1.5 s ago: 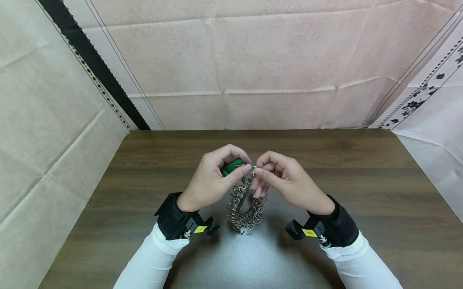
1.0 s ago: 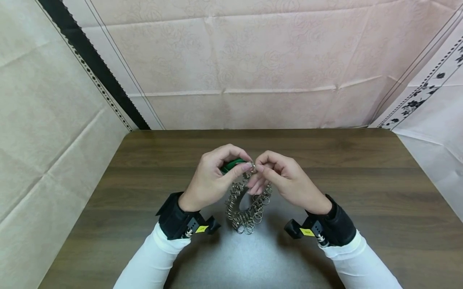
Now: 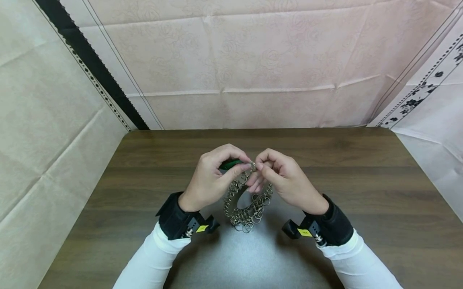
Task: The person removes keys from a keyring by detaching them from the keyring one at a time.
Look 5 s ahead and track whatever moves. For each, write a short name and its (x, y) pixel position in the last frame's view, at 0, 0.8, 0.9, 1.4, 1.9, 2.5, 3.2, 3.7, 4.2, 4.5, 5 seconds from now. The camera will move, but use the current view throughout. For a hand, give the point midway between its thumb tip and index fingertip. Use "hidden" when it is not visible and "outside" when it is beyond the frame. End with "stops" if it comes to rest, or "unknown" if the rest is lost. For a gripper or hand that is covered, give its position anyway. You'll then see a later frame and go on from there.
key with green tag: (231, 165) (237, 169) (237, 170) (247, 171) (248, 179) (251, 182) (254, 178) (256, 177) (251, 179) stops

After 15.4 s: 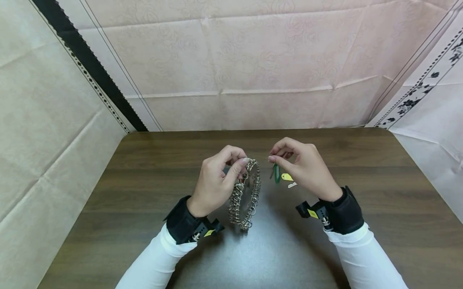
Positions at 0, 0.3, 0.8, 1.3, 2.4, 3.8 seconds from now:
large metal key holder ring with many small rings: (245, 195) (243, 195) (244, 194) (244, 195) (244, 194) (261, 197)
key with green tag: (276, 173) (275, 171) (271, 174) (273, 179) (274, 184) (274, 184)
left hand: (245, 161) (245, 161) (245, 161) (245, 162) (246, 161) (250, 169)
right hand: (269, 158) (271, 158) (270, 165) (278, 169) (262, 164) (272, 158)

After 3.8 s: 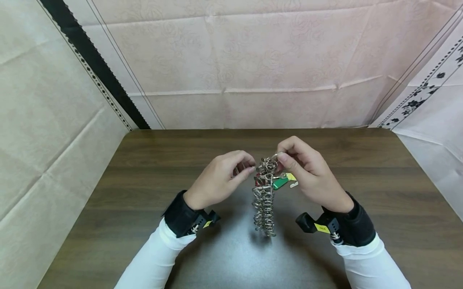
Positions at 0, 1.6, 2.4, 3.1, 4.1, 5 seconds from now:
large metal key holder ring with many small rings: (265, 196) (259, 198) (273, 188) (256, 193) (259, 194) (260, 200)

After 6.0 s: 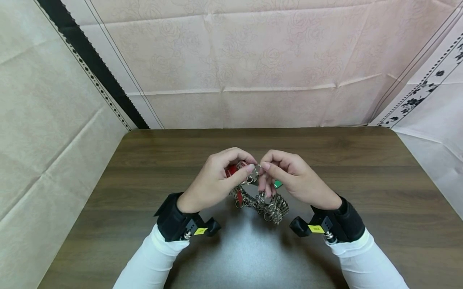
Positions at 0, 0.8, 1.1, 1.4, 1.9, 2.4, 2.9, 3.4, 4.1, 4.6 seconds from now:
key with red tag: (232, 169) (234, 168) (235, 168) (239, 167) (241, 168) (242, 167) (244, 170) (255, 177) (254, 182) (253, 182)

